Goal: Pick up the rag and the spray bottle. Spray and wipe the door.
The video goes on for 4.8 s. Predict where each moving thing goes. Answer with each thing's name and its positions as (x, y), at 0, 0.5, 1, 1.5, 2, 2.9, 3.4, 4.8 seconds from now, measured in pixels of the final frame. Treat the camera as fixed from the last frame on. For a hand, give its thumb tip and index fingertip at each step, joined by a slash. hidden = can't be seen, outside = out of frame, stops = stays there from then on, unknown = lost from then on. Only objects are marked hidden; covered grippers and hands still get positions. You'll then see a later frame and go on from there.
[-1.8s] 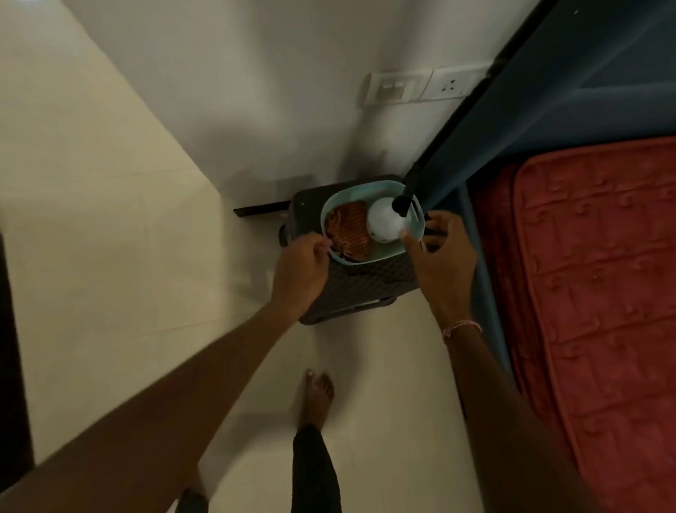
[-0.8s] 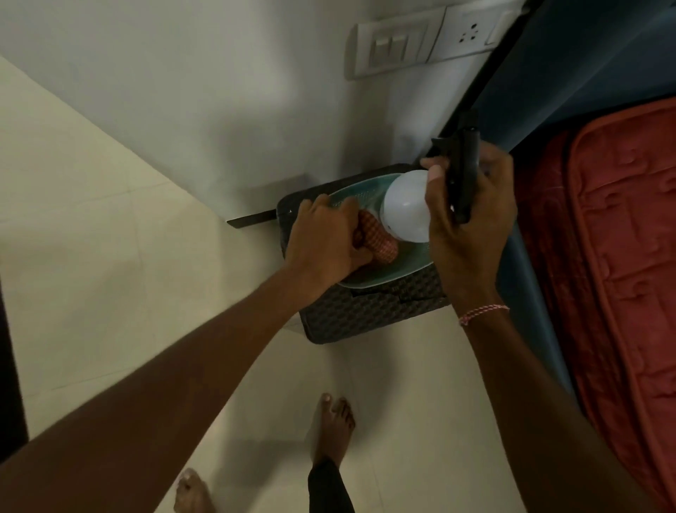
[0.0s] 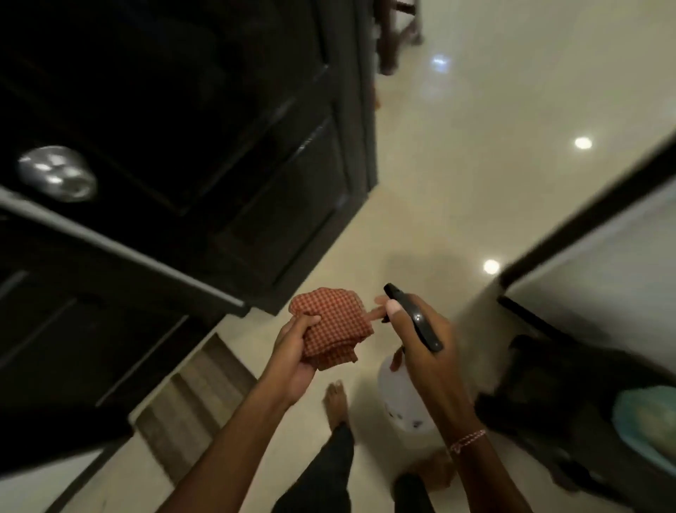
red checkered rag: (333, 325) (82, 322) (56, 277) (60, 294) (42, 292) (46, 177) (96, 221) (62, 222)
white spray bottle with black trigger: (406, 379) (129, 305) (138, 204) (153, 195) (162, 199) (177, 180) (178, 167) (171, 182)
left hand: (317, 321)/(322, 311) (83, 330)/(92, 319) (63, 285)/(62, 280) (58, 301)/(62, 306) (49, 298)/(47, 299) (124, 210)/(65, 160) (130, 247)/(151, 229) (76, 226)/(63, 221)
right hand: (393, 309)/(378, 307) (59, 222)/(89, 254) (6, 146)/(68, 184) (18, 137)/(71, 175) (25, 135)/(69, 158) (79, 104)/(113, 143) (89, 91)/(121, 133) (112, 116)/(119, 142)

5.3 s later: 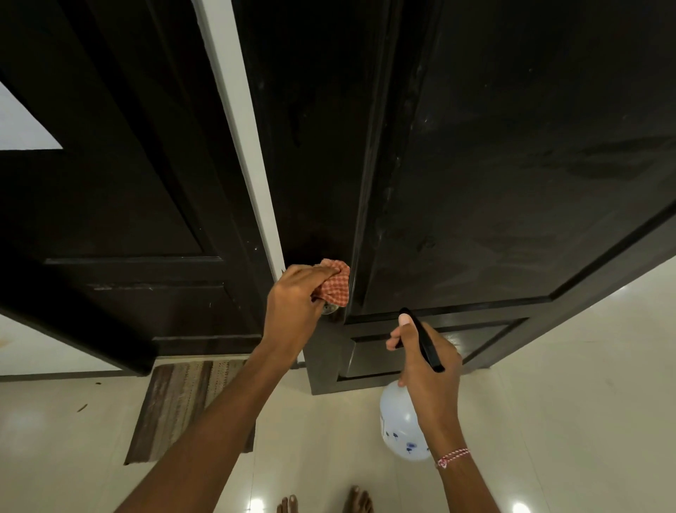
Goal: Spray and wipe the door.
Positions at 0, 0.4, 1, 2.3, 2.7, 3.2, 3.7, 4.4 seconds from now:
red checkered rag: (333, 282) (359, 236) (428, 186) outside outside (416, 248) (394, 297) (326, 452)
white spray bottle with black trigger: (405, 408) (428, 410) (456, 407) (468, 420) (481, 418) (491, 445) (482, 466) outside
left hand: (328, 296)/(324, 267) (351, 226)/(343, 221) (376, 200)/(407, 166) outside (431, 6)/outside (356, 235)/(402, 232) (351, 285)/(366, 273) (313, 410)/(323, 404)
right hand: (405, 319)/(393, 333) (426, 321)/(409, 334) (440, 311)/(418, 320) (445, 318)/(430, 333) (450, 303)/(435, 323) (464, 333)/(447, 344) (462, 348)/(440, 359) (431, 480)/(432, 479)

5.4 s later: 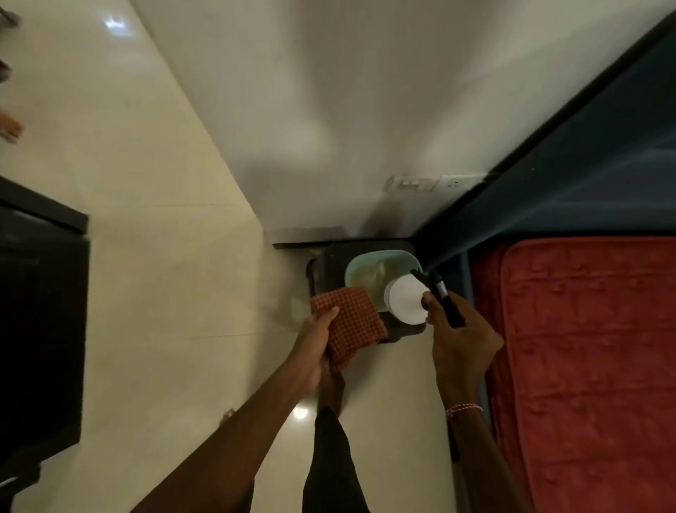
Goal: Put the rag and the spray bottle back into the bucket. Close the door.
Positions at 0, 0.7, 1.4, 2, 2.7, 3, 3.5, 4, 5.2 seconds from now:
red checkered rag: (351, 323) (375, 281) stops
white spray bottle with black trigger: (412, 297) (405, 282) stops
dark wooden door with silver knob and chalk marks: (37, 317) (37, 317) (37, 317) (37, 317) hidden hidden hidden hidden outside
left hand: (339, 309)/(343, 304) (385, 280)/(373, 273) (182, 385)/(183, 361) outside unknown
right hand: (429, 295)/(438, 284) (415, 277)/(420, 272) (208, 328)/(215, 309) outside unknown

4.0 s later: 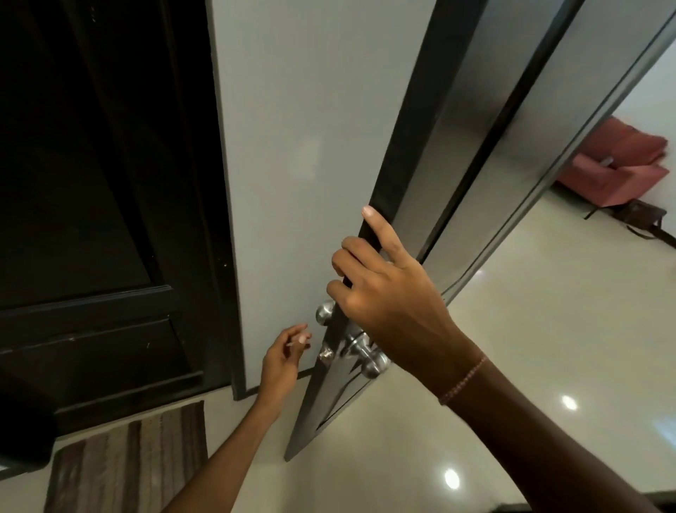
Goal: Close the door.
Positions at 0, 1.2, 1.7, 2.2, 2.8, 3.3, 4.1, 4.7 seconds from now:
dark wooden door with silver knob and chalk marks: (470, 175) (643, 296) (668, 314) (662, 307) (658, 294) (666, 298) outside (670, 280)
left hand: (307, 335)/(311, 325) (413, 428)/(419, 418) (559, 423)/(579, 416) (654, 453)/outside outside outside outside outside
right hand: (365, 286)/(365, 288) (625, 501)/(624, 506) outside outside outside outside outside outside

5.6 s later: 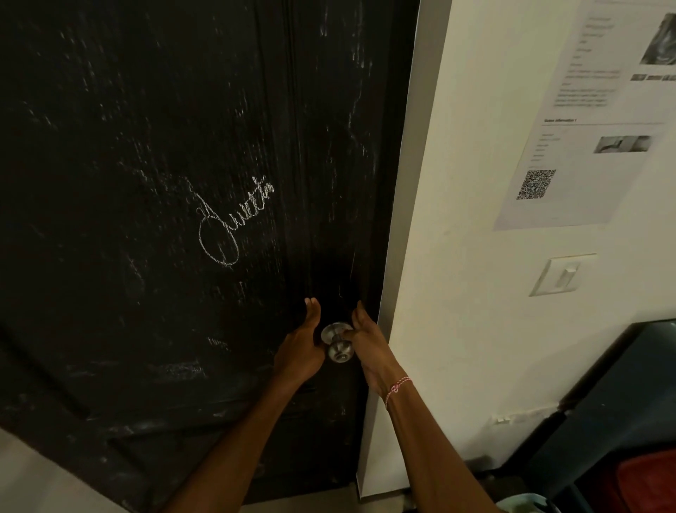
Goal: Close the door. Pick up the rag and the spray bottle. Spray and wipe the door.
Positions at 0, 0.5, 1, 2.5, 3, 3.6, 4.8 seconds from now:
white spray bottle with black trigger: outside outside outside outside outside outside (77, 317)
dark wooden door with silver knob and chalk marks: (195, 249) (190, 248) outside stops
left hand: (323, 337)/(314, 293) (313, 340)/(309, 291) (341, 413)/(343, 378) outside/(511, 512) outside outside outside
right hand: (346, 331)/(359, 304) (349, 337)/(361, 305) (407, 422)/(412, 392) outside outside/(554, 507) outside outside

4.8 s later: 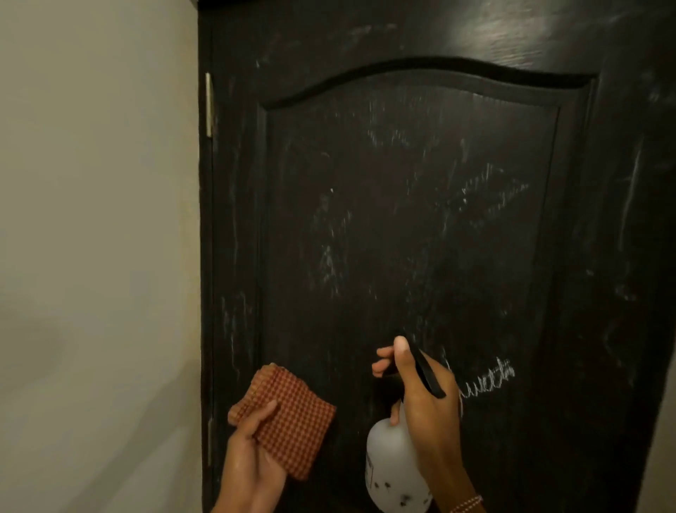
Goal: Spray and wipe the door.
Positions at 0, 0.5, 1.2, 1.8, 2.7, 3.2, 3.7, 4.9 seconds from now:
red checkered rag: (285, 419) (209, 236) (154, 282) (131, 256) (177, 195) (183, 182) (205, 157) (304, 40)
white spray bottle with black trigger: (399, 450) (322, 262) (236, 303) (239, 288) (272, 191) (278, 152) (318, 120) (427, 104)
left hand: (279, 404)/(277, 383) (214, 234)/(215, 228) (191, 287)/(191, 281) (181, 265)/(182, 255) (217, 198)/(213, 191) (220, 180)/(215, 175) (254, 153)/(213, 132) (343, 47)/(313, 4)
right hand: (396, 342)/(379, 354) (297, 170)/(296, 199) (240, 242)/(240, 269) (228, 218)/(233, 242) (230, 112)/(239, 142) (240, 66)/(246, 97) (268, 29)/(275, 65) outside/(386, 37)

